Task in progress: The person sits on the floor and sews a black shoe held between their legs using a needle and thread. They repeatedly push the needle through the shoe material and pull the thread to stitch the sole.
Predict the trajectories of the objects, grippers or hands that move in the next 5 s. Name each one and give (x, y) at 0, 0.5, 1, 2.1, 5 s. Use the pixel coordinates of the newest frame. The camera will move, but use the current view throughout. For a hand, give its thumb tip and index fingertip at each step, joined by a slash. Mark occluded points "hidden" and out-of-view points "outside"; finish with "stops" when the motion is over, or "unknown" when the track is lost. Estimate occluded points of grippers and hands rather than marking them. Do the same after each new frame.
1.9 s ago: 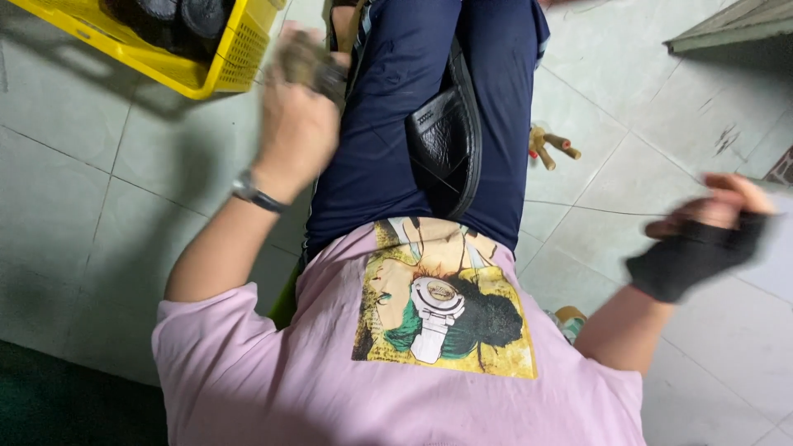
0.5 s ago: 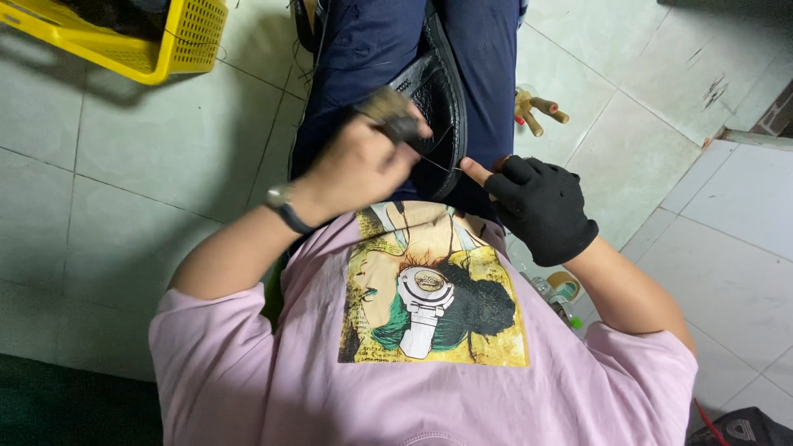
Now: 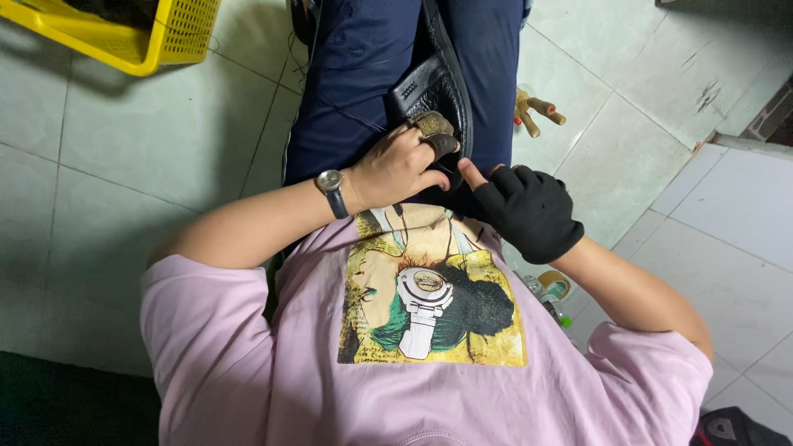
black slide sandal: (439, 94) (440, 105) (443, 98) (449, 116) (442, 76)
wooden-handled stitching awl: (483, 176) (481, 193) (477, 179) (515, 232) hidden
black sewing thread: (362, 121) (348, 147) hidden hidden hidden
left hand: (449, 185)/(430, 159) (450, 205)/(435, 194) (454, 199)/(439, 193) (473, 205)/(456, 197) (398, 106)/(403, 60)
right hand: (472, 204)/(463, 161) (468, 199)/(474, 178) (464, 194)/(469, 161) (513, 241)/(495, 211) outside

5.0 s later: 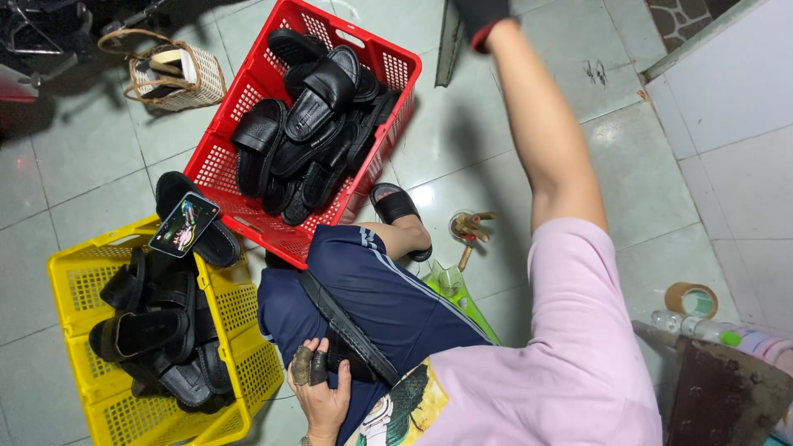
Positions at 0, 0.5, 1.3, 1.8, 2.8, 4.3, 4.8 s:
black slide sandal: (347, 332) (355, 337) (355, 348) outside (346, 340) (342, 333) (355, 325)
wooden-handled stitching awl: hidden hidden (387, 370) outside (411, 366) (436, 343) (435, 342)
black sewing thread: hidden hidden hidden hidden (361, 371) (342, 398) (337, 396)
left hand: (344, 363)/(324, 343) (365, 384)/(345, 371) (324, 410)/(353, 406) outside (401, 388)/(376, 363) (423, 376)/(400, 367) (427, 371)/(404, 338)
right hand: (425, 41)/outside (453, 247)/(443, 230) (415, 372)/(387, 374) outside (434, 373)/(390, 370) (440, 358)/(420, 344) (448, 344)/(417, 346)

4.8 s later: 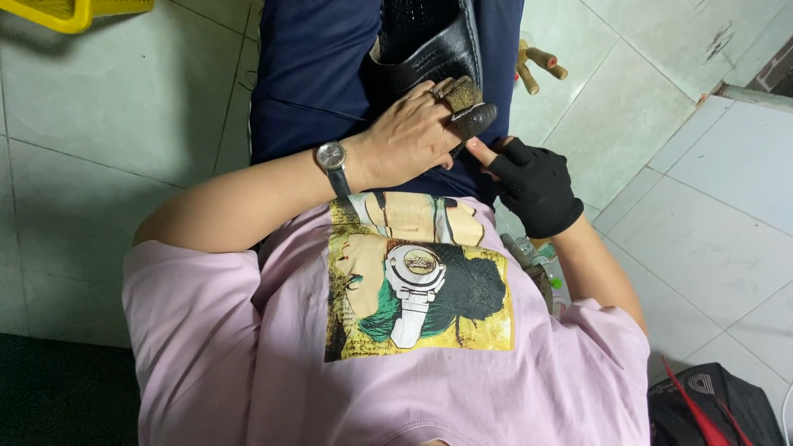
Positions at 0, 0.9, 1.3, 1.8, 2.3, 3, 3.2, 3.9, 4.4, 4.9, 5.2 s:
black slide sandal: (431, 47) (418, 38) (434, 63) (424, 56) (442, 62) (450, 66) (446, 61) (442, 66) stops
wooden-handled stitching awl: (488, 151) (467, 153) (468, 159) (463, 159) (522, 183) (497, 162) (489, 168) (605, 182) (494, 180) (474, 142) (488, 155)
black sewing thread: (325, 109) hidden hidden hidden hidden (372, 2) (452, 164) (407, 136) (418, 151) (419, 121) (399, 107)
left hand: (451, 170)/(477, 121) (434, 164)/(414, 160) (437, 179)/(445, 170) (430, 163)/(431, 135) (468, 171)/(436, 162) (469, 180)/(441, 167) (474, 167)/(442, 164) (367, 99)/(361, 98) (406, 158)/(382, 168) (433, 110)/(457, 82) outside
right hand: (491, 163)/(472, 140) (459, 175)/(460, 142) (457, 170)/(466, 143) (456, 173)/(456, 145) (530, 200)/(505, 157) (472, 169)/(478, 155) (466, 164)/(465, 158) (631, 191)/(630, 193) (469, 168)/(468, 138) (472, 156)/(458, 122) (487, 179)/(472, 140)

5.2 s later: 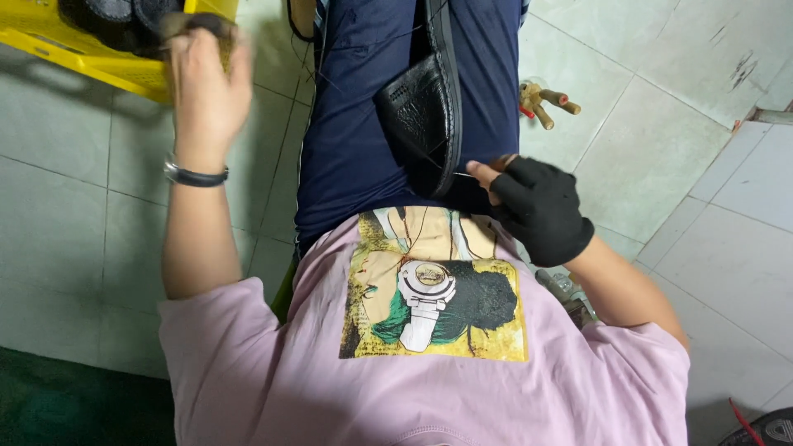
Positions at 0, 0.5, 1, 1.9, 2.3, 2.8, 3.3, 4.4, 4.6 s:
wooden-handled stitching awl: (486, 173) (489, 173) (483, 175) (491, 178) (485, 177) (483, 176) (478, 175) stops
black sewing thread: (409, 139) (354, 106) (360, 122) (372, 128) (361, 123) (355, 125) (351, 131) (370, 136) (374, 136)
left hand: (263, 59)/(262, 59) (460, 186)/(452, 142) (455, 191)/(439, 162) (460, 193)/(451, 171) (455, 192)/(444, 164) (451, 194)/(436, 166) (452, 199)/(438, 163) (468, 211)/(429, 190) (461, 198)/(437, 195)
right hand: (488, 195)/(470, 161) (495, 199)/(469, 153) (481, 198)/(473, 165) (497, 184)/(470, 161) (487, 190)/(463, 162) (499, 186)/(460, 162) (480, 191)/(460, 163) (476, 186)/(483, 167) (465, 189)/(480, 169)

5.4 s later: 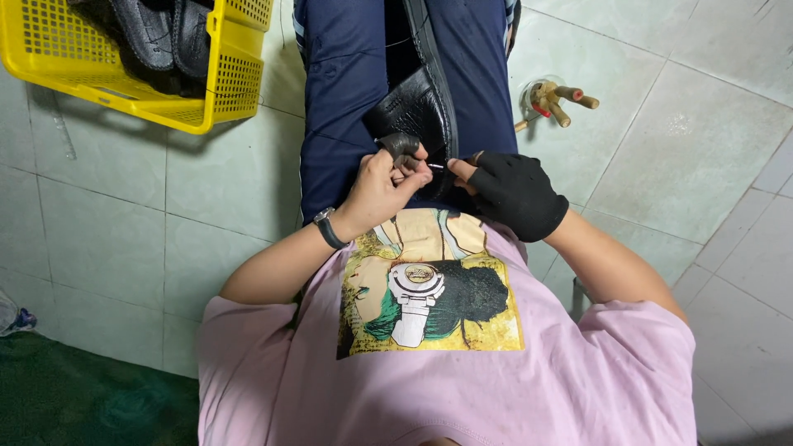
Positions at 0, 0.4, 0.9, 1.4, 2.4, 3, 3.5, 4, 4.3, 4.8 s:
black slide sandal: (419, 99) (419, 99) (418, 95) (417, 96) (427, 81) (427, 71) (425, 71) (415, 93) (415, 93) (390, 96)
wooden-handled stitching awl: (463, 168) (469, 167) (484, 176) (489, 166) (557, 89) hidden hidden hidden hidden hidden
wooden-handled stitching awl: hidden hidden hidden hidden hidden hidden hidden (564, 94) (596, 93) (484, 177)
black sewing thread: (426, 166) (428, 167) hidden hidden hidden (448, 193) (445, 190) (392, 202) (355, 183) (366, 206)
left hand: (426, 175)/(426, 155) (426, 173)/(422, 145) (469, 184)/(467, 150) (456, 188)/(455, 138) (462, 176)/(462, 172) (457, 171)/(462, 166) (453, 171)/(459, 169) (393, 176)/(394, 172) (223, 140)/(216, 125) (407, 183)/(391, 115)
right hand: (462, 190)/(451, 157) (472, 188)/(453, 161) (500, 200)/(469, 167) (480, 175)/(480, 138) (562, 105)/(558, 78) (509, 89)/(511, 79) (522, 93)/(526, 84) (545, 91)/(552, 85) (596, 99)/(589, 95) (468, 186)/(461, 156)

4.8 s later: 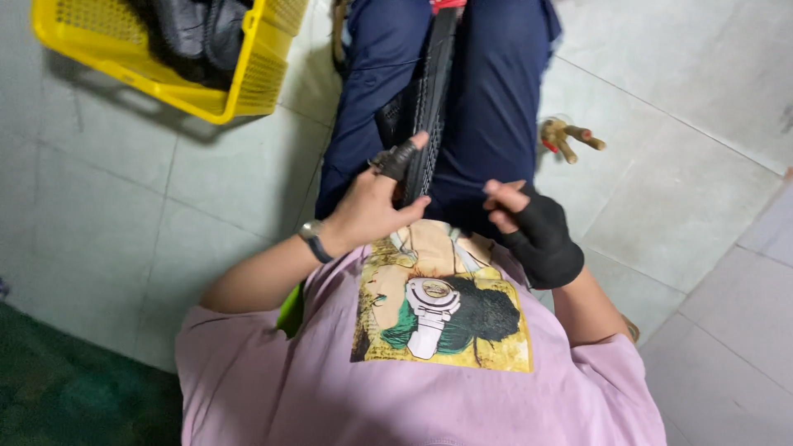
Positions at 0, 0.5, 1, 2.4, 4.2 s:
black slide sandal: (424, 114) (417, 116) (415, 122) (393, 145) (414, 135)
wooden-handled stitching awl: (506, 203) (410, 185) (417, 189) (429, 201) outside
black sewing thread: (385, 215) (399, 245) (399, 245) hidden (662, 191)
left hand: (429, 199)/(426, 132) (385, 198)/(378, 161) (391, 203)/(394, 153) (372, 225)/(377, 222) (388, 202)/(396, 170)
right hand: (489, 210)/(486, 180) (416, 194)/(394, 163) (424, 209)/(407, 161) (422, 211)/(426, 173) outside

